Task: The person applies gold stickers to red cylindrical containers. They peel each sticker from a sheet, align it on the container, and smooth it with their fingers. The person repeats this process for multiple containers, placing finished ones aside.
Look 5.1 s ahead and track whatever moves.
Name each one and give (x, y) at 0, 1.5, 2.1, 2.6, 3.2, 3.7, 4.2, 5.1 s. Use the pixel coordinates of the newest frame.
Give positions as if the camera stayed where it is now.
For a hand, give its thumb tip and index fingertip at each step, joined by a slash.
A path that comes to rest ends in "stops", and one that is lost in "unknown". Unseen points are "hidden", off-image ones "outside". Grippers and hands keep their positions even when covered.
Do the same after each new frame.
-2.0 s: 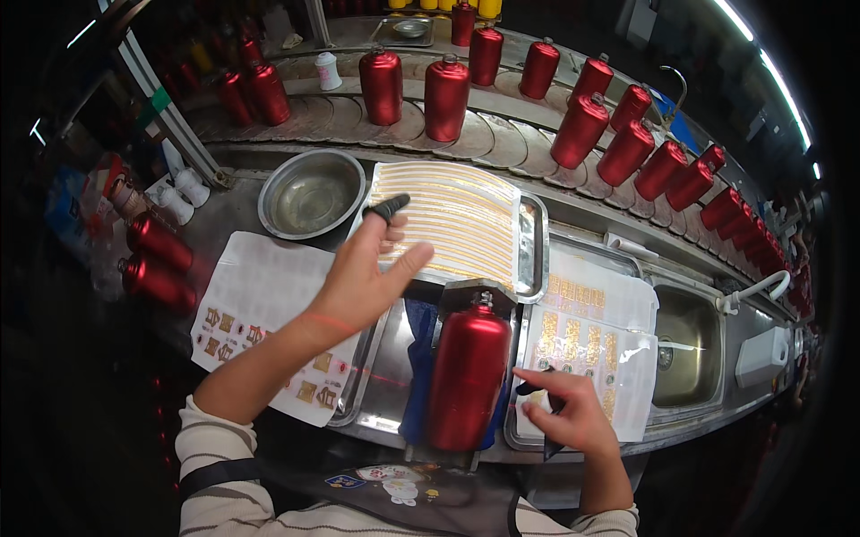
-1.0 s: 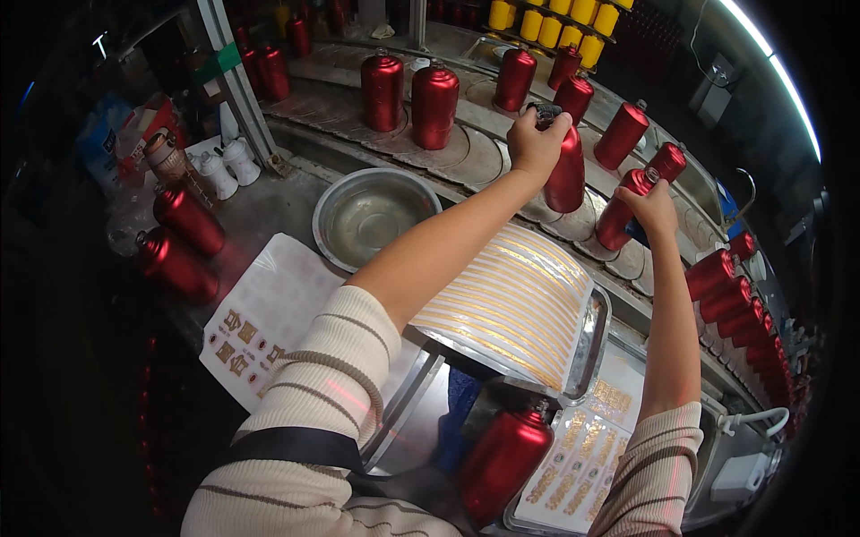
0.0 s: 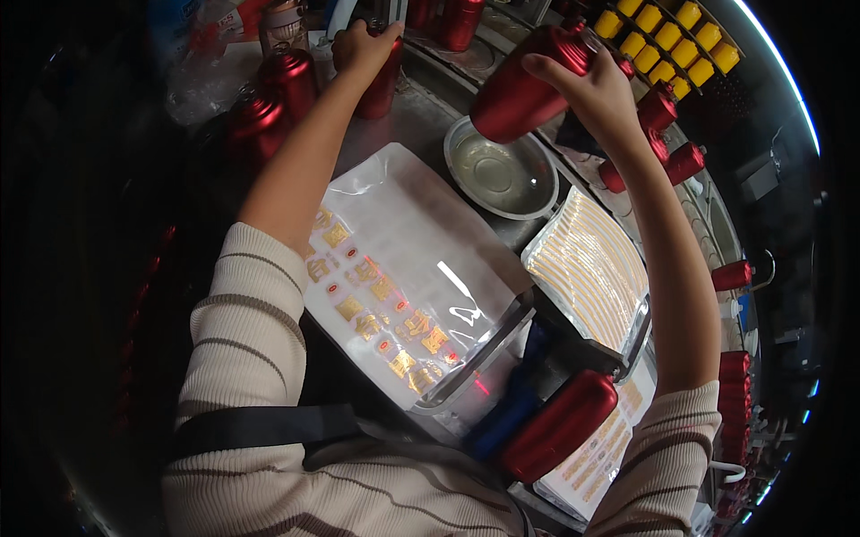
red bottle: (527, 85) (441, 104) stops
gold strip sticker: hidden hidden hidden hidden hidden hidden (647, 429) (533, 449)
dark blue scraper card: (578, 134) (584, 500) (564, 495) (545, 490) (573, 473) (598, 457) (644, 504) (533, 500)
left hand: (402, 28)/(367, 34) (405, 176)/(412, 154) (410, 153)/(410, 141) (418, 156)/(409, 126) (515, 255)/(484, 228) (601, 268)/(575, 218) (641, 403)/(658, 363) (512, 429)/(533, 407)
right hand: (531, 65)/(570, 60) (611, 458)/(629, 435) (510, 475)/(576, 430) (511, 486)/(578, 433) (529, 483)/(574, 432) (617, 414)/(643, 379) (660, 457)/(649, 453) (546, 462)/(548, 468)

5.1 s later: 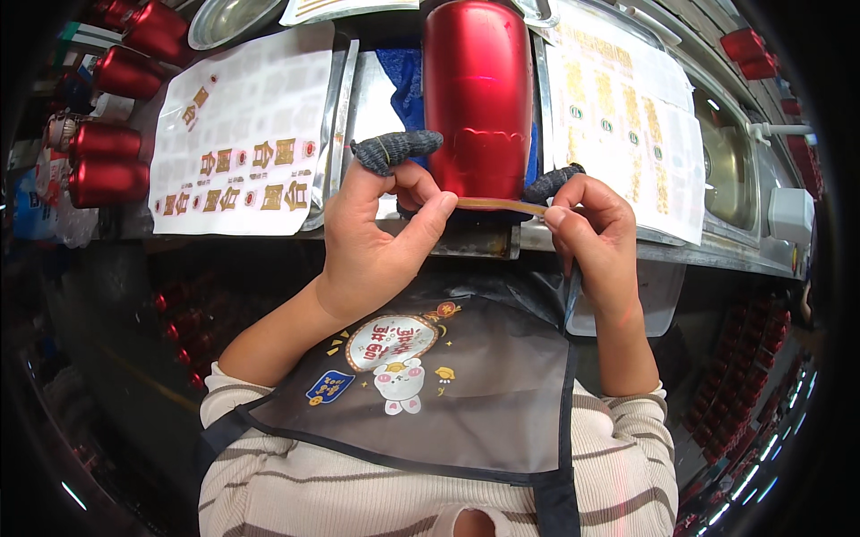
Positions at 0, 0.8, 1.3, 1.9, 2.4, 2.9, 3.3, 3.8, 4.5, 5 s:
dark blue scraper card: (571, 285) (576, 291) (574, 290) (575, 291) (545, 287) (561, 285) (555, 276) (567, 290) (569, 279) (567, 291)
left hand: (439, 196)/(430, 144) (472, 202)/(431, 126) (435, 188)/(423, 127) (465, 197)/(432, 127) (450, 244)/(446, 218) (430, 237)/(447, 209) (458, 232)/(458, 216) (446, 231)/(445, 162) (488, 227)/(475, 207) (432, 239)/(421, 200)
right hand: (545, 213)/(556, 221) (556, 219)/(565, 228) (559, 219)/(565, 229) (559, 219)/(567, 228) (510, 208)/(542, 217) (536, 205)/(549, 218) (531, 201)/(543, 212) (537, 215)/(547, 217) stops

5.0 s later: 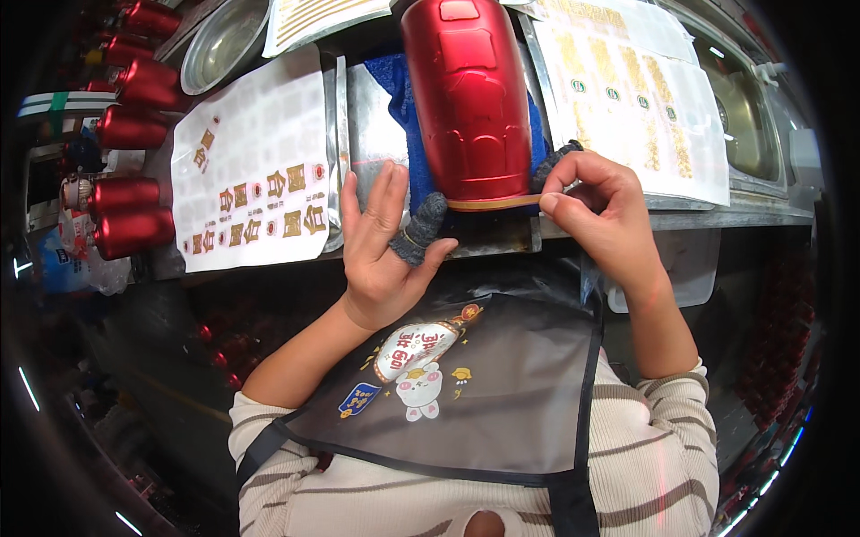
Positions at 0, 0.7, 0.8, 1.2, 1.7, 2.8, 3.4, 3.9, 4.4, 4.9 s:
gold strip sticker: (493, 204) (505, 199) (507, 198) (502, 204) hidden (518, 196) (507, 202) (487, 203) (508, 201) (484, 200)
left hand: (447, 242)/(428, 206) (506, 202)/(510, 179) (493, 205)/(498, 148) (447, 239)/(441, 193) (501, 215)/(490, 203) (496, 202)/(500, 161) (461, 235)/(467, 203) (470, 214)/(443, 149) (449, 228)/(467, 200) (471, 222)/(490, 204)

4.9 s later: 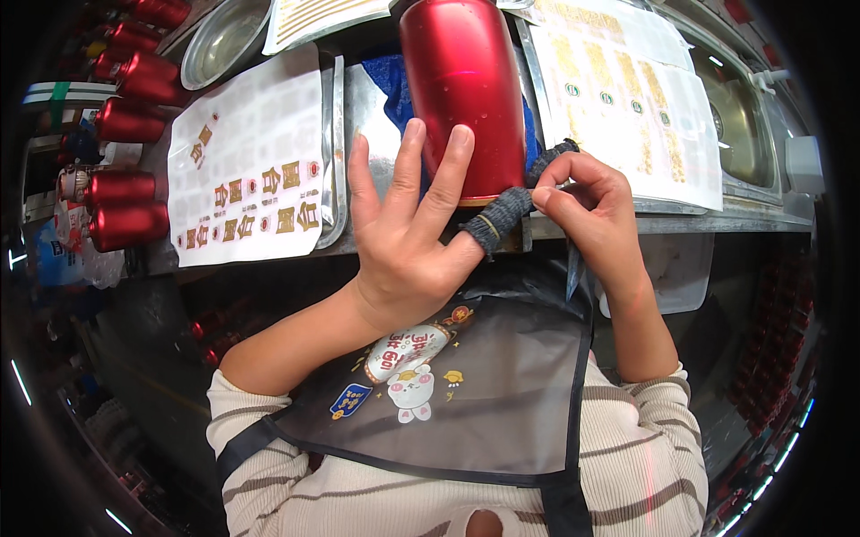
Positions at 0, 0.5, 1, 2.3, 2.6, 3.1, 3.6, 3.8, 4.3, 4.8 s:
gold strip sticker: (478, 201) (480, 207) (504, 203) (503, 195) (506, 195) (509, 197) (494, 197) (488, 196) (485, 201) (506, 195)
dark blue scraper card: (574, 271) (541, 293) (505, 280) (507, 278) (504, 278) (509, 282) (547, 266) (549, 289) hidden hidden
left hand: (465, 223)/(484, 205) (470, 230)/(437, 157) (456, 243)/(444, 202) (449, 230)/(451, 203) (446, 229)/(453, 199) (439, 227)/(455, 189) (496, 213)/(472, 207) (464, 207)/(470, 144) (490, 188)/(451, 92) (483, 190)/(465, 107)
right hand: (538, 194)/(541, 198) (524, 215)/(536, 186) (475, 207)/(532, 153) (497, 192)/(517, 156) (498, 192)/(518, 154) (499, 197)/(520, 152) (550, 198)/(550, 162) (556, 219)/(552, 188) (547, 246)/(534, 220) (510, 258)/(480, 231)

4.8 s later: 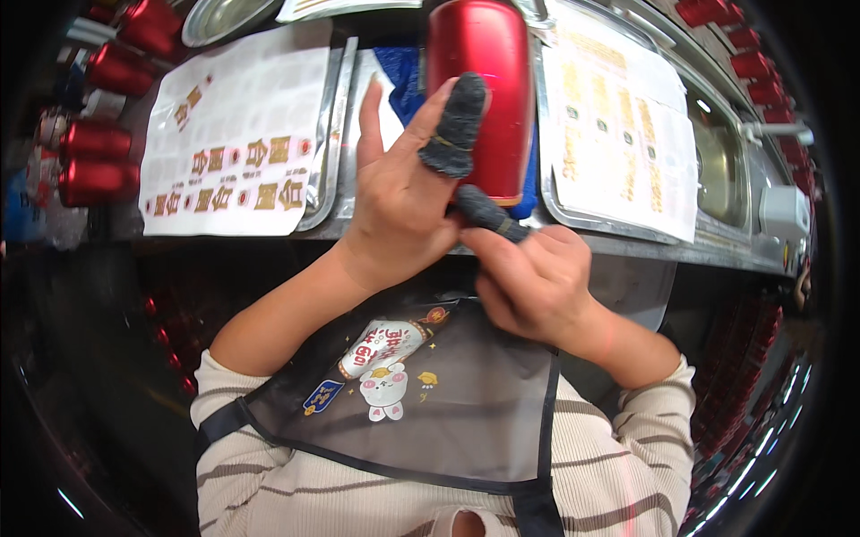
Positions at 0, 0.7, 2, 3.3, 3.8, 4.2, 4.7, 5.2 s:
red bottle: (480, 102) (474, 103) (467, 104) (464, 105) (477, 99) (471, 102) (470, 113) (461, 124)
gold strip sticker: (503, 200) (462, 203) (479, 202) (457, 198) (466, 199) (471, 205) (470, 224) (467, 236)
dark blue scraper card: hidden hidden (515, 280) hidden hidden hidden (632, 110) (643, 91)
left hand: (478, 193)/(482, 109) (492, 203)/(461, 102) (462, 195)/(441, 109) (421, 242)/(425, 202) (440, 208)/(454, 141) (461, 216)/(445, 105) (471, 221)/(418, 95) (471, 230)/(414, 112)
right hand: (495, 263)/(473, 232) (516, 256)/(511, 233) (496, 199)/(513, 180) (484, 255)/(477, 231) (495, 258)/(479, 233) (463, 306)/(458, 290) (620, 67)/(627, 56) (620, 55)/(627, 54)

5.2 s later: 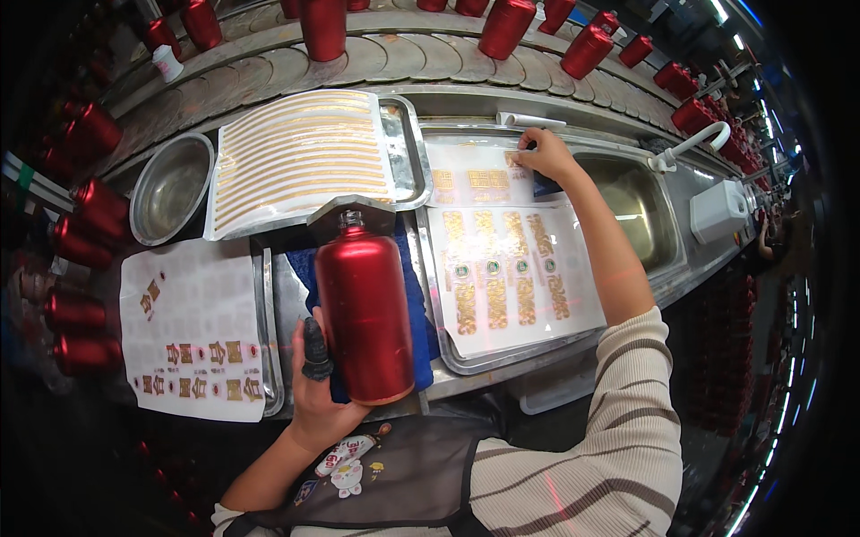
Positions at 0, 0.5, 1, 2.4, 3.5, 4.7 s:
red bottle: (364, 313) (380, 303) (377, 296) (369, 304) stops
square gold character sticker: (515, 160) (509, 186) (378, 327) (373, 285) (376, 292) (375, 292)
dark blue scraper card: (544, 185) (555, 240) (491, 358) (439, 363) stops
left hand: (391, 388)/(325, 317) (400, 386)/(340, 301) (397, 375)/(350, 302) (366, 308)/(349, 271) (366, 319)/(349, 281) (359, 301)/(337, 258)
right hand: (516, 159)/(524, 153) (527, 186)/(530, 181) (400, 315)/(423, 298) (386, 301)/(413, 250) stops

